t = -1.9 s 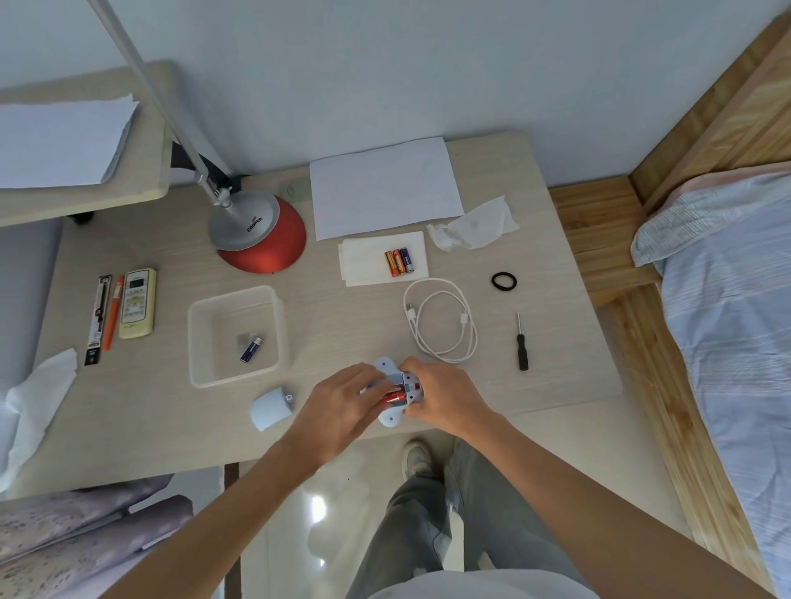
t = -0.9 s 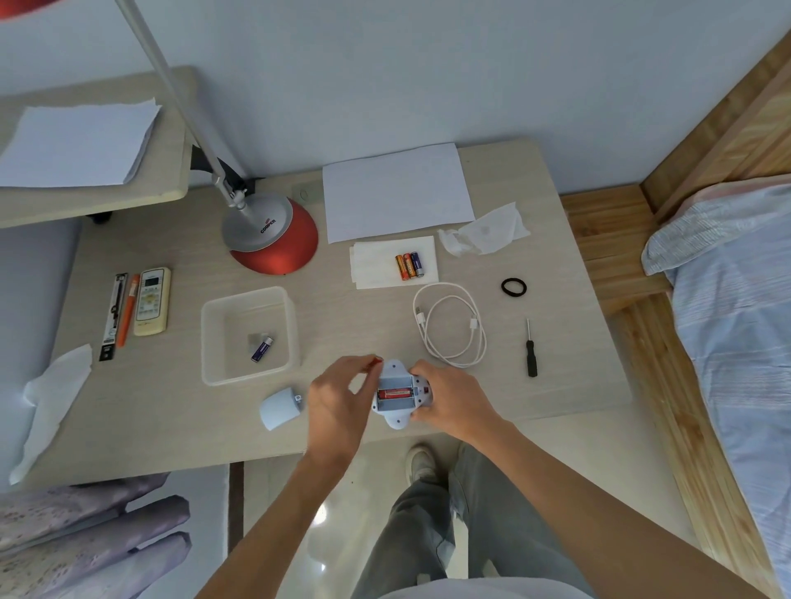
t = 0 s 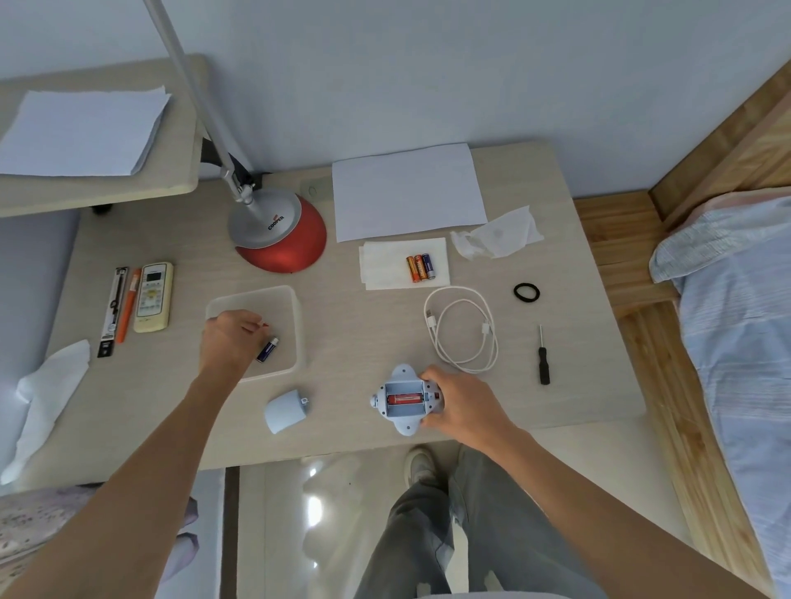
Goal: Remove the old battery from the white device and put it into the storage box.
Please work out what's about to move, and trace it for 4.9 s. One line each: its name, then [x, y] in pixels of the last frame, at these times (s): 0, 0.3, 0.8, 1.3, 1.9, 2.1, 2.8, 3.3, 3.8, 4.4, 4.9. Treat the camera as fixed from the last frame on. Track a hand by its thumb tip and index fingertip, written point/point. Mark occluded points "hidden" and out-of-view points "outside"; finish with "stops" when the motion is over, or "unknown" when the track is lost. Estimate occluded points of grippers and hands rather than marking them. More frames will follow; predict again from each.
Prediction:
red battery: [404, 399] [406, 399] [404, 399] [404, 397] hidden hidden hidden [404, 397] [405, 399] [407, 397] [393, 386]
left hand: [269, 331]/[261, 327] [291, 331]/[283, 324] [405, 432]/[397, 377] [412, 419]/[396, 375] [414, 422]/[400, 374] [413, 423]/[400, 374] [409, 422]/[400, 376] [409, 422]/[400, 377] [408, 421]/[396, 375] [394, 406]/[397, 391] [381, 391]/[385, 384]
right hand: [419, 417]/[424, 380] [417, 417]/[424, 381] [418, 416]/[424, 381] [417, 417]/[421, 380] [437, 401]/[409, 378] [435, 401]/[394, 386] [436, 406]/[392, 392] [433, 416]/[406, 368] [415, 419]/[417, 383] stops

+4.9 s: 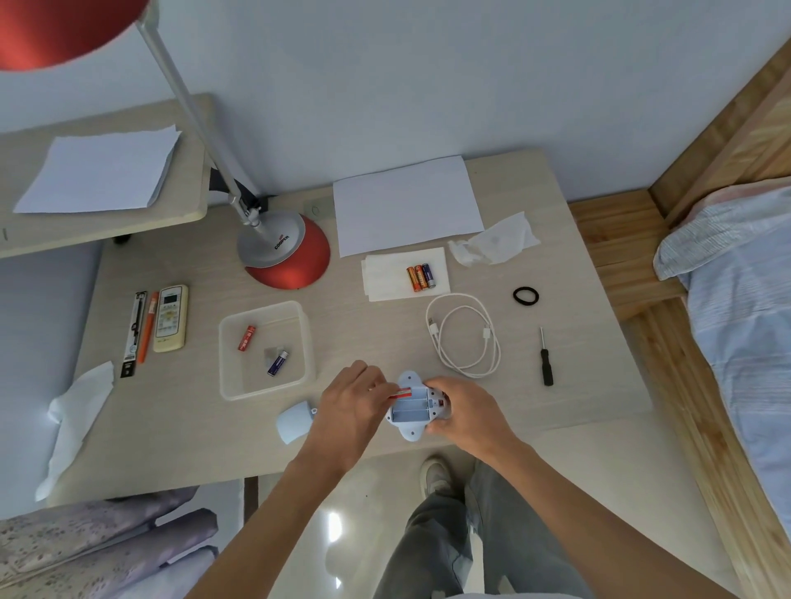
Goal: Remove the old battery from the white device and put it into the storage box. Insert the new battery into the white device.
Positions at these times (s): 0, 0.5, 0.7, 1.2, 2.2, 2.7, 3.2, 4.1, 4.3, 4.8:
red battery: [398, 393] [279, 340] [275, 340] [288, 352] stops
orange battery: [413, 279] [413, 279] [413, 279] [413, 279] [413, 279] [384, 297] [401, 397] [417, 404] stops
left hand: [387, 399]/[390, 391] [281, 346]/[279, 345] [279, 346]/[279, 352] [273, 317]/[270, 316] [422, 292]/[407, 268] [385, 312]/[384, 287] [389, 398]/[406, 381] [408, 423]/[408, 412] [406, 421]/[406, 414] [400, 403]/[397, 386]

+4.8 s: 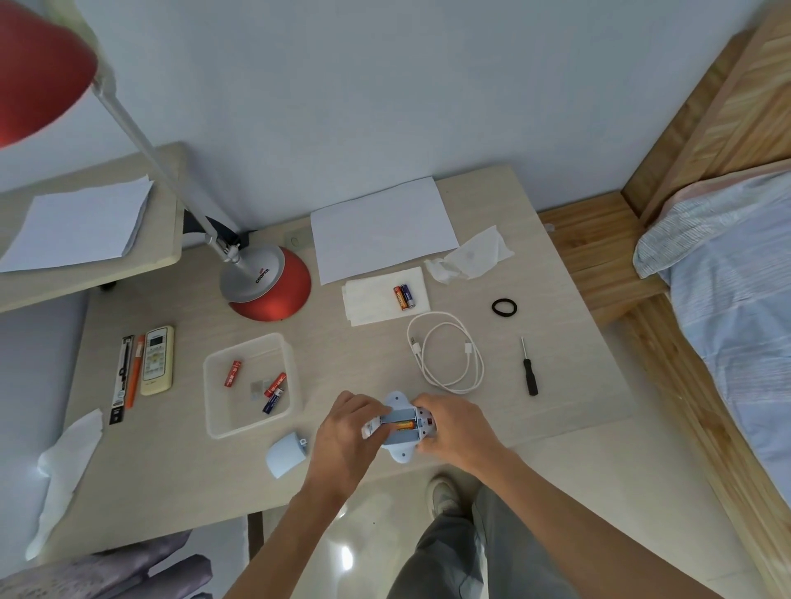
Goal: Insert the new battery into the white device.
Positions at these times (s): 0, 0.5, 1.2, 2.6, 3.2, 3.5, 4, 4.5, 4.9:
dark blue battery: [408, 295] [408, 295] [408, 295] [407, 306] [427, 394] [420, 404] [401, 429] [398, 433] [397, 435]
left hand: [388, 426]/[383, 409] [395, 453]/[385, 392] [405, 451]/[398, 402] [406, 444]/[391, 400] [404, 450]/[391, 398] stops
right hand: [412, 438]/[413, 401] [411, 435]/[414, 403] [431, 370]/[417, 332] [416, 324]/[398, 298] [425, 398]/[418, 401] [414, 414]/[416, 406] [404, 431]/[403, 425] stops

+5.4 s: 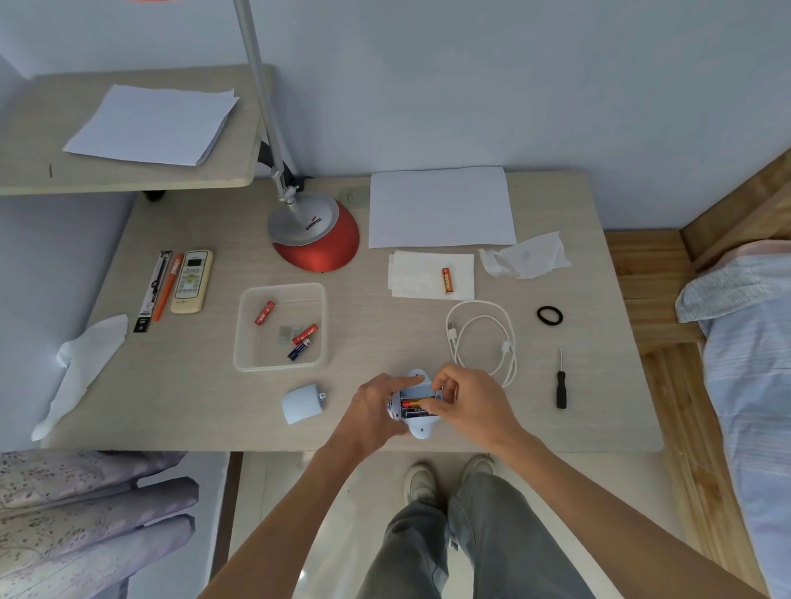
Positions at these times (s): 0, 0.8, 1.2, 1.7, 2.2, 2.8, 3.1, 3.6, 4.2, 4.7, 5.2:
orange battery: [447, 280] [447, 280] [447, 280] [447, 280] [430, 323] [406, 386] [421, 389] [429, 392] stops
left hand: [416, 429]/[415, 378] [394, 414]/[407, 370] [406, 345]/[396, 314] [447, 287]/[442, 267] [411, 289]/[432, 271] [410, 390]/[419, 375] [424, 392]/[434, 378] [429, 393]/[433, 388] [438, 401]/[421, 371] [438, 398]/[420, 379] [437, 396]/[420, 378]
right hand: [426, 404]/[435, 390] [435, 416]/[435, 387] [426, 419]/[433, 385] [430, 424]/[437, 390] [429, 420]/[436, 386] [425, 418]/[433, 385] [425, 420]/[434, 384] [433, 419]/[439, 389] stops

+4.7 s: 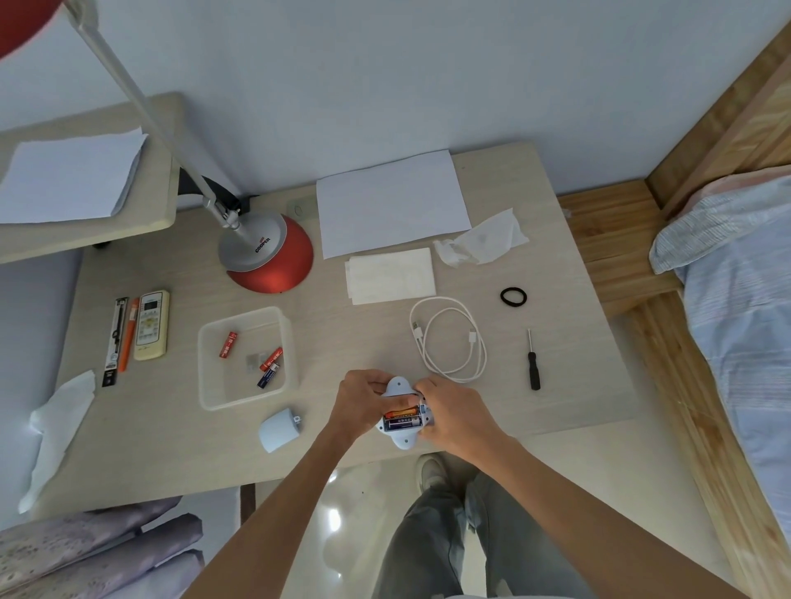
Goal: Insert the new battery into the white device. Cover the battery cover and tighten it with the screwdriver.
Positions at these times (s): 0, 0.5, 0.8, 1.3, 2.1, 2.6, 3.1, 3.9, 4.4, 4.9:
white plastic device: [402, 413] [402, 413] [401, 412] [401, 413] [399, 413] [364, 439] [327, 467] [324, 470] [323, 469] [329, 445]
white battery cover: [278, 430] [278, 430] [278, 430] [278, 430] [278, 430] [278, 430] [276, 431] [291, 423] [315, 412] [369, 384]
orange battery: [400, 414] [402, 413] [401, 411] [401, 413] [399, 413] [363, 437] [325, 467] [323, 470] [321, 469] [328, 445]
dark blue battery: [402, 422] [403, 423] [406, 422] [403, 423] [399, 423] [367, 447] [330, 476] [328, 479] [327, 480] [332, 455]
orange battery: [400, 403] [400, 402] [400, 401] [399, 402] [396, 402] [358, 429] [317, 459] [315, 462] [315, 460] [322, 435]
left hand: [413, 400]/[395, 383] [412, 399]/[395, 382] [397, 417]/[381, 374] [408, 436]/[397, 388] [413, 432]/[397, 386] [378, 461]/[354, 418] [344, 487]/[314, 444] [341, 488]/[312, 445] [339, 486]/[313, 440] [342, 468]/[322, 422]
right hand: [415, 422]/[415, 389] [413, 423]/[416, 390] [415, 424]/[416, 391] [415, 423]/[416, 392] [402, 405]/[393, 367] [312, 413]/[297, 381] [289, 445]/[272, 413] [310, 428]/[305, 409] [334, 420]/[324, 397] [379, 402]/[376, 373]

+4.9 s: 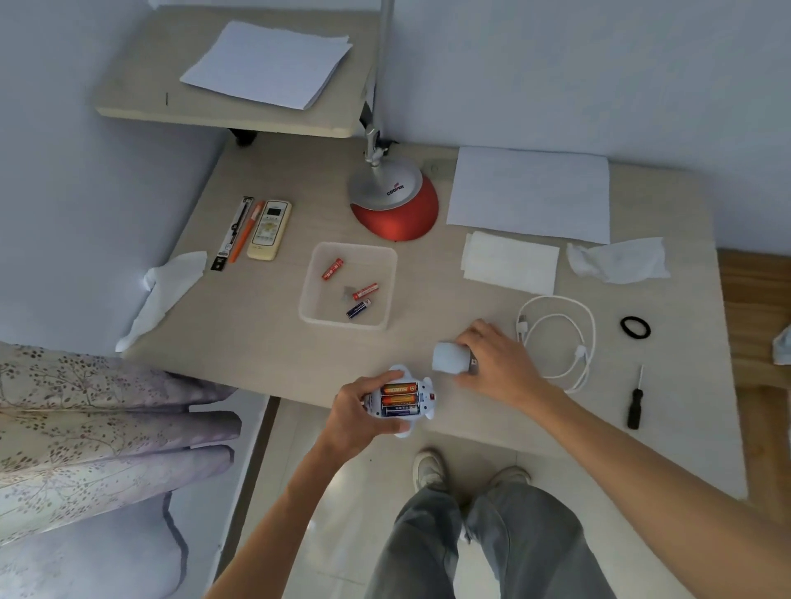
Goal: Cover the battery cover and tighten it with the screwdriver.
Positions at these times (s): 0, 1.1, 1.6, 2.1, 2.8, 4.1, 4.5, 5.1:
white plastic device: [400, 400] [438, 371] stops
white battery cover: [452, 358] [447, 369] [440, 369] stops
left hand: [407, 425]/[399, 375] [450, 395]/[442, 344] [447, 398]/[439, 344] [448, 397]/[439, 347] [444, 371]/[443, 344] [441, 373]/[441, 346] [442, 373]/[443, 347] [441, 401]/[441, 349]
right hand: [459, 379]/[463, 350] [457, 385]/[453, 352] [446, 385]/[442, 347] [441, 393]/[442, 349] [440, 390]/[444, 351] [454, 367]/[451, 355] [456, 370]/[454, 358] [454, 392]/[453, 363]

